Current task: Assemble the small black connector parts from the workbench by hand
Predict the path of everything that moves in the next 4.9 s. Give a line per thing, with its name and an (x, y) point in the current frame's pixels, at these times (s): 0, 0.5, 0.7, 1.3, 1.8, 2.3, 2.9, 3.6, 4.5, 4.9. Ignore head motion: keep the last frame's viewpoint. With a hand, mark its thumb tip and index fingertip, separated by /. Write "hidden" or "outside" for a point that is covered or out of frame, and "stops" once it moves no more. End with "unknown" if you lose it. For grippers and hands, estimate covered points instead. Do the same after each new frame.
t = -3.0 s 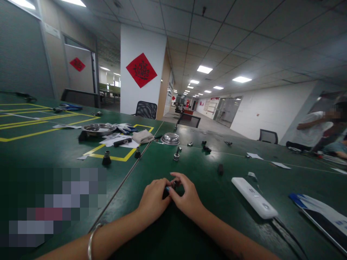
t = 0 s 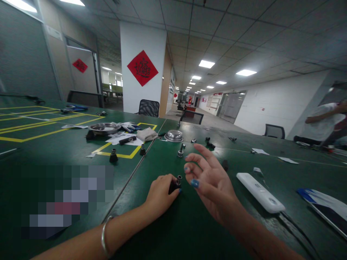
black connector with metal tip: (176, 184) (178, 186) (178, 189) stops
left hand: (177, 191)/(177, 186) (172, 173)/(171, 182) (174, 179)/(173, 188) (172, 181)/(174, 188) (173, 181)/(174, 189) (171, 183)/(175, 189) (172, 184)/(170, 191) (174, 179)/(177, 184) (174, 178)/(179, 183) (175, 181)/(172, 188)
right hand: (194, 182)/(196, 149) (183, 179)/(185, 166) (182, 184)/(182, 171) (189, 192)/(181, 165) (182, 187)/(179, 165) (182, 182)/(177, 165) (182, 182)/(177, 166) (183, 182)/(176, 167) (181, 183)/(176, 165) (184, 181)/(177, 166)

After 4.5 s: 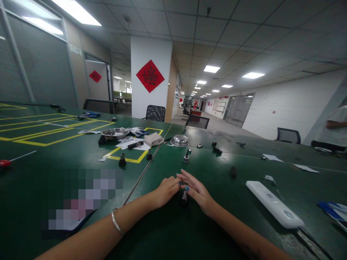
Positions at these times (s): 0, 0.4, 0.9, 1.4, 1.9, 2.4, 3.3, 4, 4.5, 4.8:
black connector with metal tip: (184, 199) (184, 199) (184, 199) (180, 197) (179, 192) (182, 188) stops
left hand: (180, 184)/(185, 189) (181, 187)/(178, 194) (181, 184)/(181, 194) (178, 210)/(184, 195) (181, 200)/(183, 190) (184, 195)/(186, 181) (183, 193)/(181, 191) stops
right hand: (187, 189)/(182, 171) (190, 187)/(184, 171) (192, 185)/(185, 173) (184, 199)/(177, 191) (182, 195)/(178, 190) (189, 183)/(183, 181) (185, 188)/(179, 186) (186, 189)/(180, 179) (185, 188)/(180, 185) (186, 188)/(178, 184)

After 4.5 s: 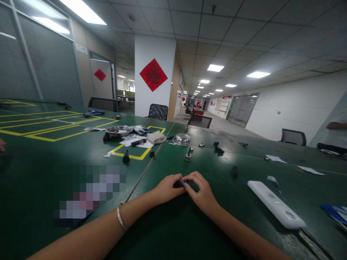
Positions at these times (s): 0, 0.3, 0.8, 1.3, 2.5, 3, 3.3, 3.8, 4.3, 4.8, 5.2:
black connector with metal tip: (180, 185) (181, 185) (181, 185) (181, 186) hidden (139, 157) stops
black connector with metal tip: (152, 153) (152, 153) (152, 153) (152, 153) (152, 153) (157, 153) (162, 153) (168, 153) (180, 162) (185, 181) (186, 186)
right hand: (186, 184)/(182, 181) (187, 184)/(180, 180) (187, 184)/(181, 178) (187, 184)/(183, 178) (198, 185)/(190, 173) (195, 183)/(187, 176) (192, 186)/(184, 180) (192, 189)/(182, 185) (192, 185)/(185, 174) (193, 186)/(186, 173) (195, 178)/(195, 176)

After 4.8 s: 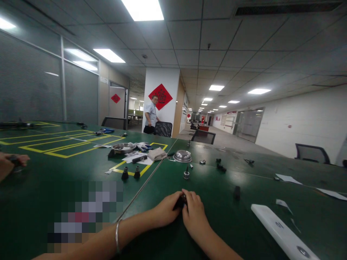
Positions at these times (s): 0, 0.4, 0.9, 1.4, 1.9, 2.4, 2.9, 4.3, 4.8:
black connector with metal tip: (181, 201) (180, 207) (179, 209) (177, 205) (177, 204) (178, 205) stops
left hand: (179, 211)/(188, 198) (179, 216)/(186, 200) (181, 216)/(183, 194) (182, 210)/(182, 208) stops
right hand: (188, 208)/(182, 192) (191, 198)/(191, 196) (188, 194)/(189, 191) (184, 203)/(177, 197) (183, 203)/(178, 196) (185, 203)/(183, 188) (206, 180)/(199, 182) (202, 192)/(189, 194) (206, 193)/(188, 193)

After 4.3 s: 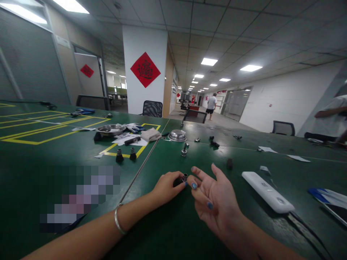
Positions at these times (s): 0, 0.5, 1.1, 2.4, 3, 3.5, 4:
right hand: (207, 167)/(196, 171) (211, 168)/(196, 170) (189, 181)/(186, 169) (187, 182)/(179, 178) (185, 181)/(181, 180) (186, 181)/(182, 173) (185, 181)/(182, 170)

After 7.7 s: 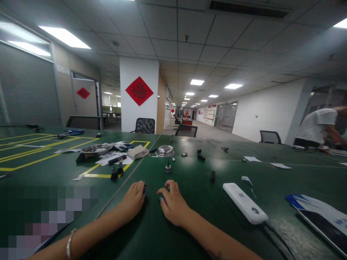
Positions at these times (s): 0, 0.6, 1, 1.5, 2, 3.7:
black connector with metal tip: (144, 189) (155, 198) (151, 201) (153, 201) (151, 198) (146, 204)
left hand: (143, 195)/(146, 191) (159, 208)/(162, 194) (156, 206)/(163, 198) (160, 208)/(163, 195) (160, 202)/(163, 202) (161, 208)/(162, 203)
right hand: (163, 201)/(157, 194) (160, 201)/(156, 193) (161, 201)/(157, 198) (166, 182)/(165, 177) (161, 197)/(155, 192) (159, 203)/(148, 194)

